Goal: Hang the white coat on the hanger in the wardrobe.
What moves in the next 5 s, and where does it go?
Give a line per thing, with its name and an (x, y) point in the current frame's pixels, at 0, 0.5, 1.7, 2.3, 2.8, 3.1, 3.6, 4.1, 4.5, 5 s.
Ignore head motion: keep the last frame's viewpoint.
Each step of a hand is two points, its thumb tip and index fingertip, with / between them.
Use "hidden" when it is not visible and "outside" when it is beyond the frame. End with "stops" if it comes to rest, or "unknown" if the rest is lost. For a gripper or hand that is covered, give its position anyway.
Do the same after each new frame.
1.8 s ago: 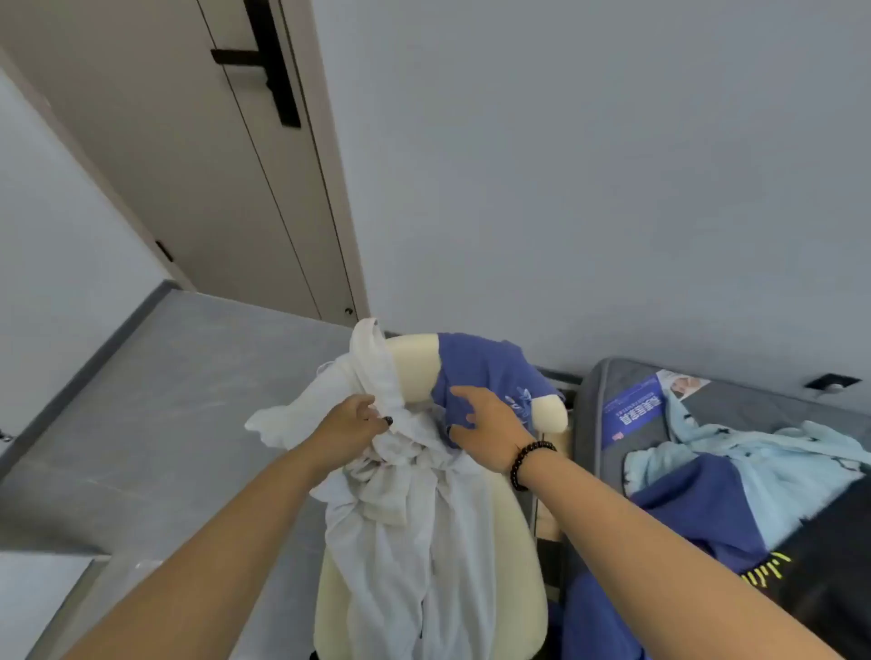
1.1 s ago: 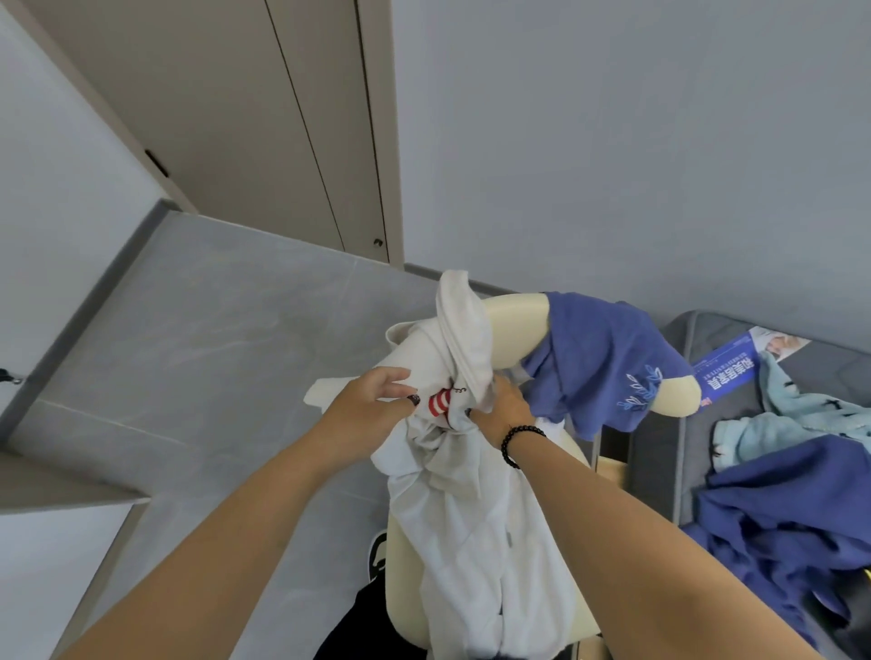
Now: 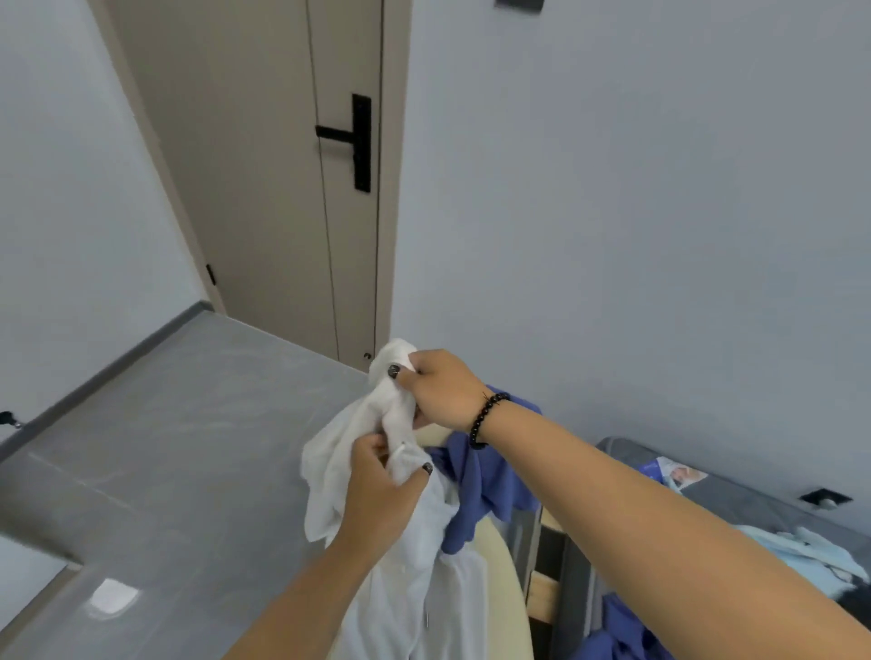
white hooded coat with red stripes: (408, 544) (352, 581) hidden hidden hidden hidden hidden hidden hidden hidden
left hand: (423, 467)/(396, 445) (293, 534)/(304, 533) unknown
right hand: (394, 367)/(417, 394) (363, 299)/(345, 318) unknown

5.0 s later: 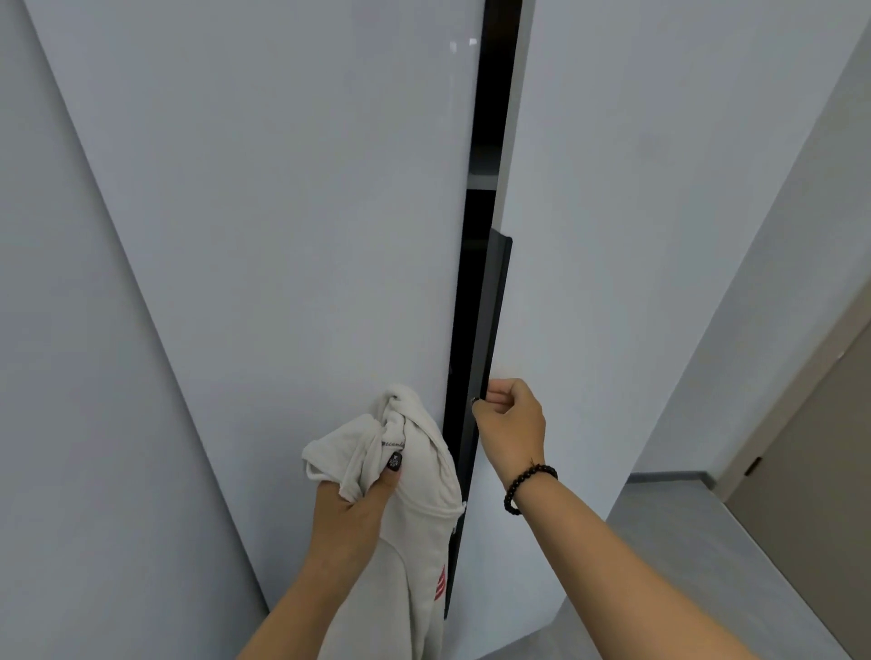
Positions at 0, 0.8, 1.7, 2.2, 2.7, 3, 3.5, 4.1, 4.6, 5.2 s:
white hooded coat with red stripes: (404, 524) (654, 630) outside (657, 582) (475, 511) (501, 443) (553, 407) (545, 442) (521, 604) outside
white wardrobe door with black handle: (633, 299) (661, 315) (789, 351) (846, 355) stops
plain white wardrobe door: (293, 286) (293, 286) (293, 286) (293, 286) (293, 286) (293, 286) (309, 244) (281, 253) (260, 319) (105, 415)
left hand: (398, 459)/(372, 426) (669, 545)/(590, 506) outside/(845, 549) (673, 508)/(662, 484) (542, 451)/(529, 408) (513, 365)/(513, 340) (441, 350)/(443, 332) (426, 385)/(437, 366) (365, 497)/(370, 483) outside
right hand: (480, 400)/(484, 385) (707, 546)/(751, 574) outside (735, 498)/(778, 410) (512, 454)/(513, 438) (541, 420)/(542, 410) (562, 392)/(566, 392) (564, 423)/(568, 422) (544, 548)/(548, 553) (392, 613)/(397, 619)

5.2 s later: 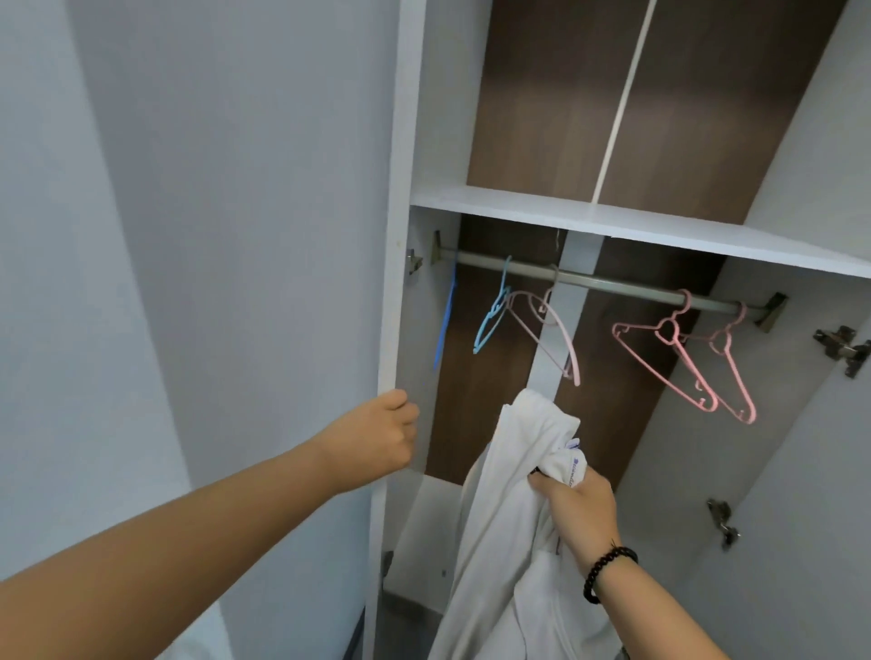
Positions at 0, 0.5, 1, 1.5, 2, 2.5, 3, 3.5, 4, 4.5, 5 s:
white hooded coat with red stripes: (514, 538) (442, 530) (482, 528) (594, 509) (656, 477) (629, 443) (558, 384) (512, 372) (518, 379) (537, 381) (564, 381)
plain white wardrobe door: (395, 327) (352, 332) (473, 246) stops
pale pink curved hanger: (547, 327) (547, 327) (547, 327) (547, 327) (547, 327) (547, 327) (547, 327) (544, 322) (581, 322) (657, 354) (692, 366)
left hand: (357, 436)/(364, 452) (269, 418)/(272, 434) (470, 476)/(457, 420) (561, 417)/(547, 443) (656, 401)/(643, 412) (616, 343)/(612, 355) (563, 317)/(563, 323) (518, 312)/(515, 323) (527, 317)/(520, 328) (554, 292)/(544, 304) (585, 278)/(573, 288)
right hand: (535, 476)/(539, 477) (473, 453)/(474, 450) (492, 453)/(497, 451) (602, 464)/(631, 476) (699, 448)/(700, 462) (647, 456)/(660, 457) (594, 344)/(590, 338) (557, 325)/(548, 325) (595, 318)/(587, 320) (671, 354)/(673, 369) (728, 373)/(707, 369)

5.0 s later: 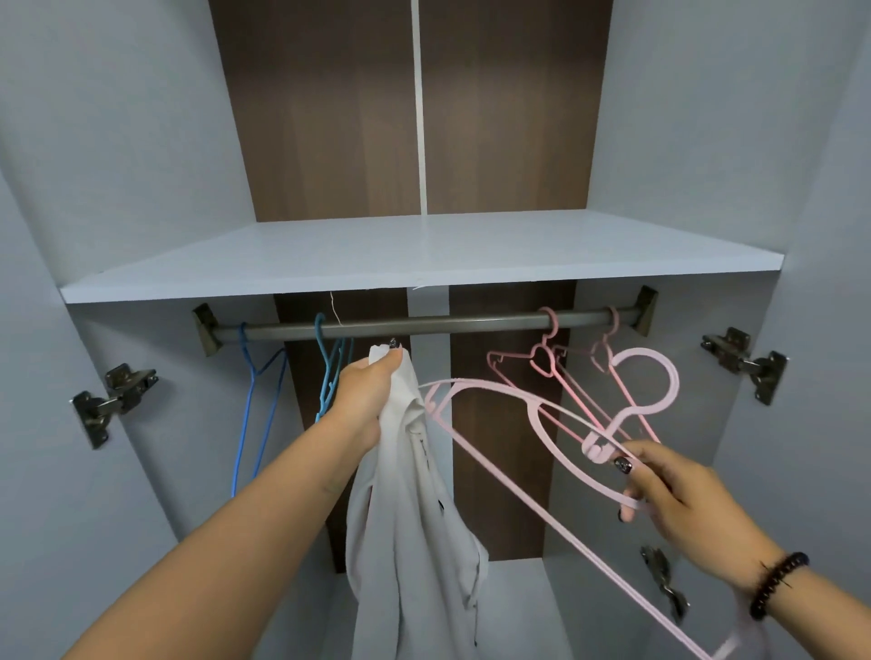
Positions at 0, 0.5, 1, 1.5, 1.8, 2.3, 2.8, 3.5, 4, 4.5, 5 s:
white hooded coat with red stripes: (411, 524) (468, 538) (493, 542) (497, 540) (459, 488) (422, 453) (405, 462) (411, 465) (410, 480) (426, 474) (472, 479)
pale pink curved hanger: (578, 463) (527, 519) (553, 523) (545, 478) (502, 427) (455, 389) (447, 392) (441, 403) (443, 408) (442, 407) (452, 391)
left hand: (403, 348)/(396, 359) (488, 373)/(484, 386) (473, 433)/(456, 423) (486, 446)/(466, 418) (434, 410)/(437, 427) (410, 370)/(410, 381) (434, 375)/(409, 334) (405, 364)/(417, 356) (401, 373)/(407, 369) (402, 372)/(406, 366) (417, 366)/(426, 362)
right hand: (629, 462)/(600, 463) (533, 505)/(530, 527) (554, 494)/(562, 528) (544, 449)/(544, 473) (501, 404)/(502, 424) (449, 362)/(450, 378) (444, 375)/(446, 386) (490, 394)/(479, 414) (410, 458)/(406, 445) (461, 452)/(462, 457) (547, 474)/(548, 467)

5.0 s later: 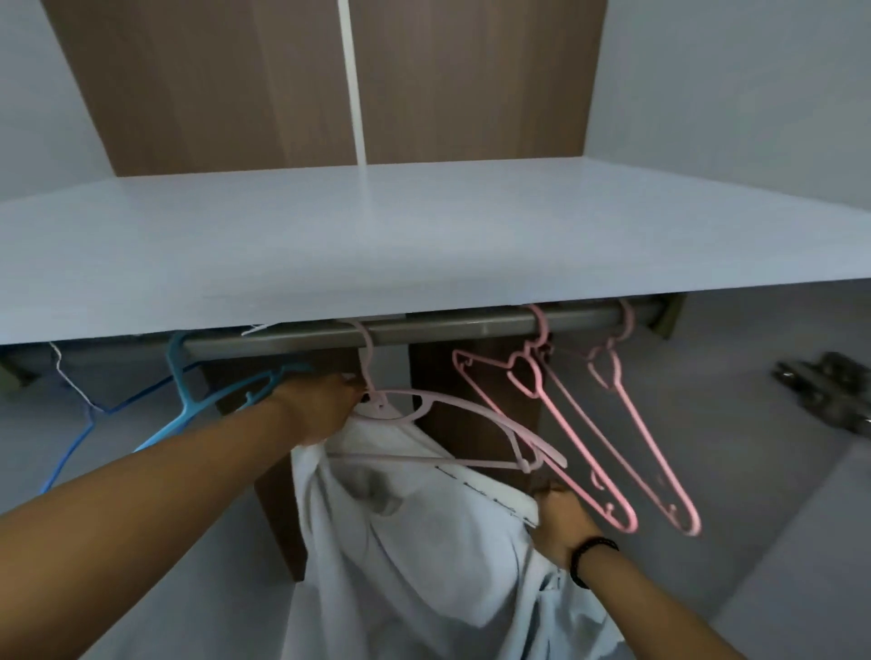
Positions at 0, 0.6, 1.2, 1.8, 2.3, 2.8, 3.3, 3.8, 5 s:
white hooded coat with red stripes: (429, 544) (411, 554) (392, 526) (385, 503) (347, 514) (332, 524) (377, 514) (393, 507) (373, 527)
pale pink curved hanger: (401, 419) (378, 426) (369, 417) (374, 402) (339, 395) (344, 384) (330, 370) stops
left hand: (348, 391)/(364, 379) (324, 390)/(339, 375) (327, 387)/(334, 380) (341, 390)/(345, 379) (348, 418)/(344, 374) (387, 511)/(357, 498) (372, 453)/(345, 483) (362, 432)/(344, 461) (332, 491)/(328, 523)
right hand: (531, 522)/(530, 507) (502, 465)/(527, 468) (488, 350)/(489, 355) (430, 323)/(430, 330) (379, 393)/(378, 387) (374, 388)/(378, 375) (469, 472)/(501, 457) (496, 503)/(502, 484) (448, 426)/(491, 442)

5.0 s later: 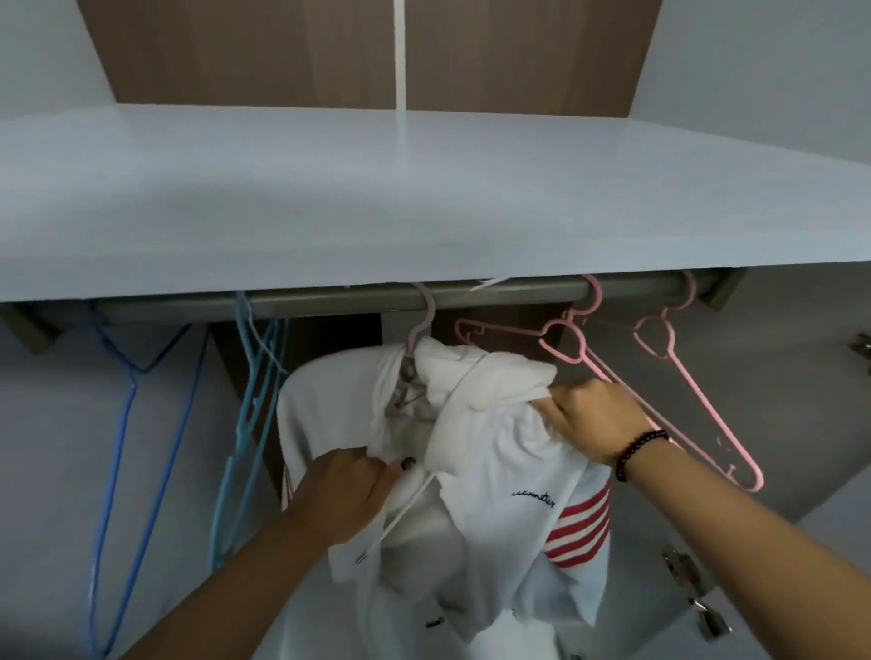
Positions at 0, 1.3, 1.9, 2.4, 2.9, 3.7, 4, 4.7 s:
white hooded coat with red stripes: (442, 490) (395, 467) (404, 491) (414, 477) (420, 455) (417, 512) (418, 540) (387, 623)
left hand: (397, 455)/(386, 487) (350, 601)/(375, 575) (345, 547)/(372, 518) (373, 578)/(378, 542) (372, 615)/(375, 598) (388, 613)/(390, 605) (375, 645)/(377, 647) outside
right hand: (523, 391)/(556, 408) (462, 398)/(489, 396) (477, 477)/(480, 404) (461, 566)/(441, 506) (395, 613)/(383, 606) (416, 639)/(416, 635) outside/(398, 657) outside/(382, 659)

